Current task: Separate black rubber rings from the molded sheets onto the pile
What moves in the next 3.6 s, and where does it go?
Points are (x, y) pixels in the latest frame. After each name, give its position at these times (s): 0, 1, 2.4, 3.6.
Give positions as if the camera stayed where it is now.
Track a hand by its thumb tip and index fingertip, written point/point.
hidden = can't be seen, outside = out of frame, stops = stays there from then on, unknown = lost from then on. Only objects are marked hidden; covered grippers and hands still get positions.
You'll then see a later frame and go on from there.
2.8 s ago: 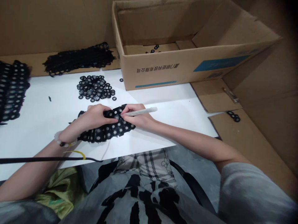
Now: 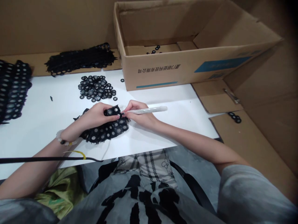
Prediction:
black perforated rubber sheet: (103, 128) (104, 127) (110, 125) (108, 123)
white pen-shaped craft knife: (145, 111) (138, 110) hidden hidden
left hand: (121, 117)/(113, 119) (120, 114)/(113, 116) (116, 109)/(112, 114) (97, 90)/(96, 89)
right hand: (125, 114)/(127, 114) (137, 101)/(131, 102) (125, 114)/(129, 108) (127, 109)/(127, 103)

